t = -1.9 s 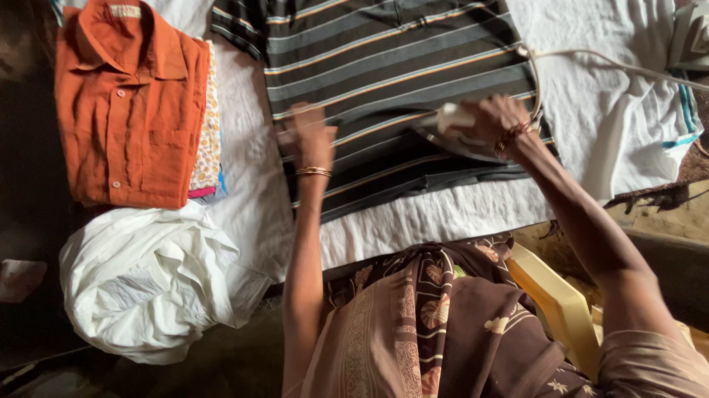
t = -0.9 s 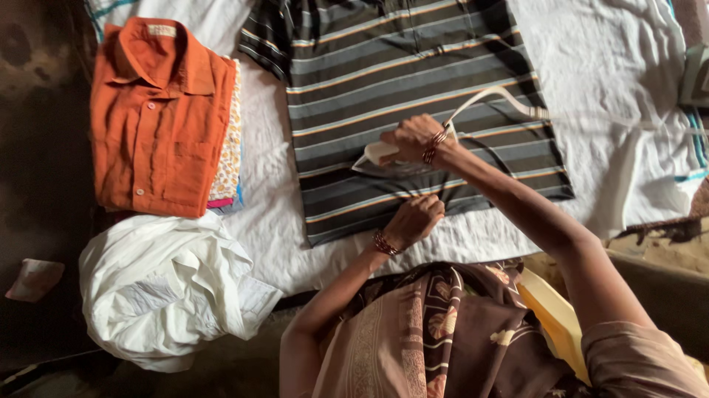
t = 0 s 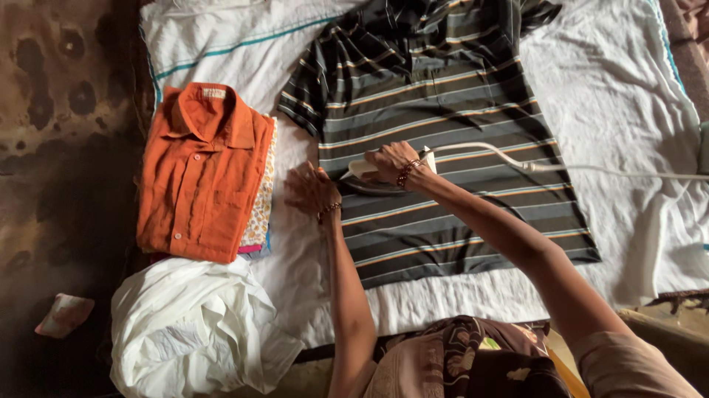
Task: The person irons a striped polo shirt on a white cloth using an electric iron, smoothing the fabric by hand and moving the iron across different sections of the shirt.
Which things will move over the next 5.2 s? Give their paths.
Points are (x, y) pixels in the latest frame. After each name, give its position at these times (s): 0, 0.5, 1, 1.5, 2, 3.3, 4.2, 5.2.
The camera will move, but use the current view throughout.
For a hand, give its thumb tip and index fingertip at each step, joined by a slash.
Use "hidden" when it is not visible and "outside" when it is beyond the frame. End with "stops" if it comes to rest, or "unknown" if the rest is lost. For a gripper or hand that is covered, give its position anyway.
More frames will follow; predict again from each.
white electric iron: (388, 171) (387, 116) (377, 104) (385, 133) (440, 136) (461, 238) (443, 235) (386, 212)
left hand: (321, 170)/(310, 166) (326, 169)/(307, 162) (321, 166)/(311, 161) (313, 163)/(309, 171) (322, 162)/(315, 170) (330, 207)/(318, 215) (323, 222)/(317, 227) (323, 166)/(332, 172)
right hand: (364, 177)/(374, 160) (360, 121)/(379, 107) (351, 103)/(365, 92) (361, 138)/(375, 125) (409, 129)/(428, 121) (440, 234)/(448, 214) (409, 233)/(426, 217) (367, 202)/(372, 193)

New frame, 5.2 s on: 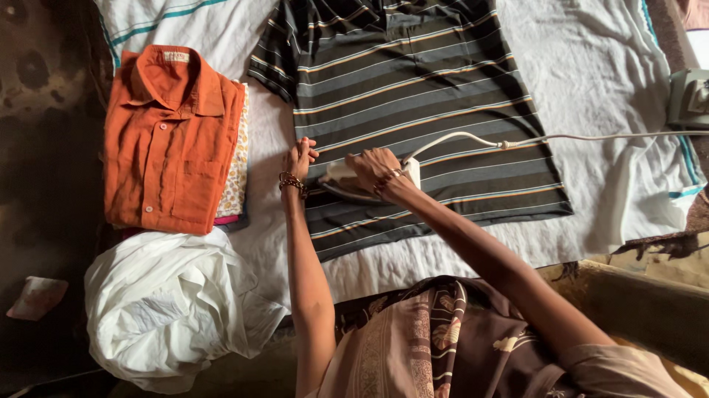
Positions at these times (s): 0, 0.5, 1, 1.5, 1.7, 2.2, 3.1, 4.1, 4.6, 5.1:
white electric iron: (369, 180) (382, 219) (485, 116) (387, 130) (391, 81) (375, 76) (463, 65) (498, 97) (491, 116) (450, 138)
left hand: (304, 138)/(313, 144) (309, 136)/(313, 143) (318, 133)/(314, 143) (313, 132)/(298, 123) (315, 133)/(298, 124) (316, 132)/(298, 123) (306, 135)/(298, 127) (302, 164)/(292, 162) (303, 166)/(294, 168) (300, 168)/(293, 170)
right hand: (349, 170)/(354, 162) (361, 227)/(372, 210) (456, 103)/(478, 97) (362, 131)/(372, 115) (364, 78)/(382, 67) (346, 68)/(366, 62) (435, 52)/(459, 48) (472, 86)/(491, 81) (465, 104)/(480, 94) (421, 137)/(435, 117)

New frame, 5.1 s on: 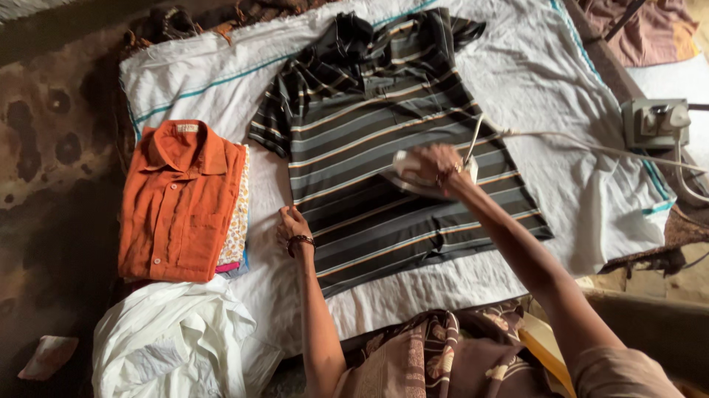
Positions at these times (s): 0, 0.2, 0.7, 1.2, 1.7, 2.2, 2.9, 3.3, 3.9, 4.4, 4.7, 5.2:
white electric iron: (429, 174) (437, 157) (396, 194) (397, 154) (378, 124) (404, 113) (438, 94) (478, 108) (466, 169) (502, 155) (531, 121) (532, 118)
left hand: (294, 208)/(288, 210) (295, 209)/(290, 209) (337, 184)/(324, 170) (335, 182)/(320, 167) (334, 180)/(315, 165) (334, 180)/(314, 165) (332, 179)/(312, 166) (331, 179)/(311, 167) (321, 186)/(305, 177) (311, 196)/(297, 189) (306, 200)/(293, 193) (309, 216)/(304, 215)
right hand: (402, 173)/(414, 156) (408, 150)/(425, 141) (374, 199)/(393, 184) (373, 152)/(386, 140) (348, 113)/(364, 107) (377, 106)/(393, 96) (411, 81)/(429, 75) (455, 91)/(473, 91) (444, 170)/(457, 152) (481, 149)/(495, 138) (507, 112)/(527, 101) (494, 163)/(496, 147)

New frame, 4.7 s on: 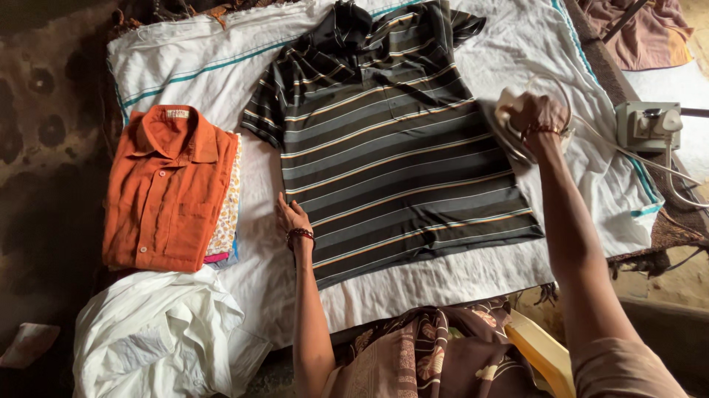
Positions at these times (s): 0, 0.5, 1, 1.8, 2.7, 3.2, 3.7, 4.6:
dark striped polo shirt: (392, 156) (391, 156) (391, 149) (386, 198) (387, 185) (388, 182) (388, 189) (382, 188)
left hand: (292, 200)/(279, 193) (296, 216)/(290, 215) (281, 195)/(282, 197) (269, 278)/(260, 272) (283, 139)/(253, 129) (244, 164)/(240, 164) (253, 126)/(253, 117) (336, 102)/(334, 96)
right hand: (502, 114)/(522, 103) (487, 166)/(490, 150) (524, 160)/(511, 143) (542, 231)/(533, 224) (464, 87)/(460, 60) (520, 55)/(528, 53) (444, 77)/(434, 78) (368, 102)/(356, 94)

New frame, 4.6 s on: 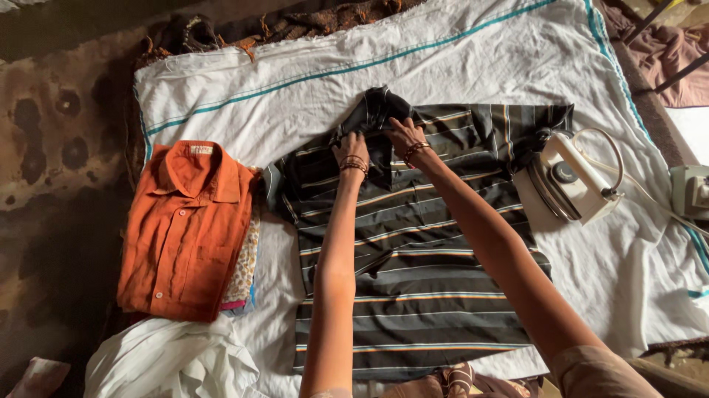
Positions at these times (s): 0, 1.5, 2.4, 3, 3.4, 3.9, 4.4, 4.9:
dark striped polo shirt: (408, 234) (416, 231) (414, 233) (414, 233) (421, 237) (421, 241) (428, 251) (421, 239)
left hand: (363, 143)/(361, 136) (334, 107)/(326, 110) (335, 162)/(316, 139) (321, 305)/(291, 285) (302, 335)/(294, 315) (297, 354)/(304, 349) (314, 383)/(315, 373) (399, 226)/(386, 202)
right hand: (398, 145)/(385, 135) (436, 89)/(438, 89) (414, 176)/(412, 140) (517, 280)/(521, 247) (567, 277)/(552, 263) (577, 306)/(561, 292) (586, 321)/(572, 310) (489, 137)/(489, 134)

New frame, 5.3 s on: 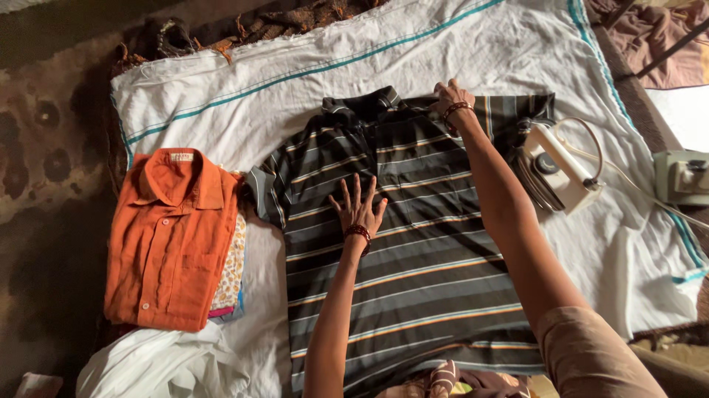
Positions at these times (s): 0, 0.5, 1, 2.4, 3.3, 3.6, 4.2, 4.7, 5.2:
white electric iron: (553, 169) (553, 169) (553, 169) (611, 190) stops
left hand: (385, 199)/(373, 176) (382, 178)/(368, 156) (384, 172)/(368, 150) (438, 207)/(429, 181) (433, 206)/(427, 183) (435, 206)/(428, 183) (435, 205)/(428, 182) (435, 205)/(428, 181) (495, 249)/(492, 219)
right hand: (435, 100)/(438, 91) (445, 87)/(444, 85) (494, 91)/(498, 86) (618, 178)/(633, 158) (566, 120)/(576, 104) (559, 130)/(565, 122) (542, 97)/(543, 86) (556, 157)/(551, 137) (605, 154)/(611, 147)

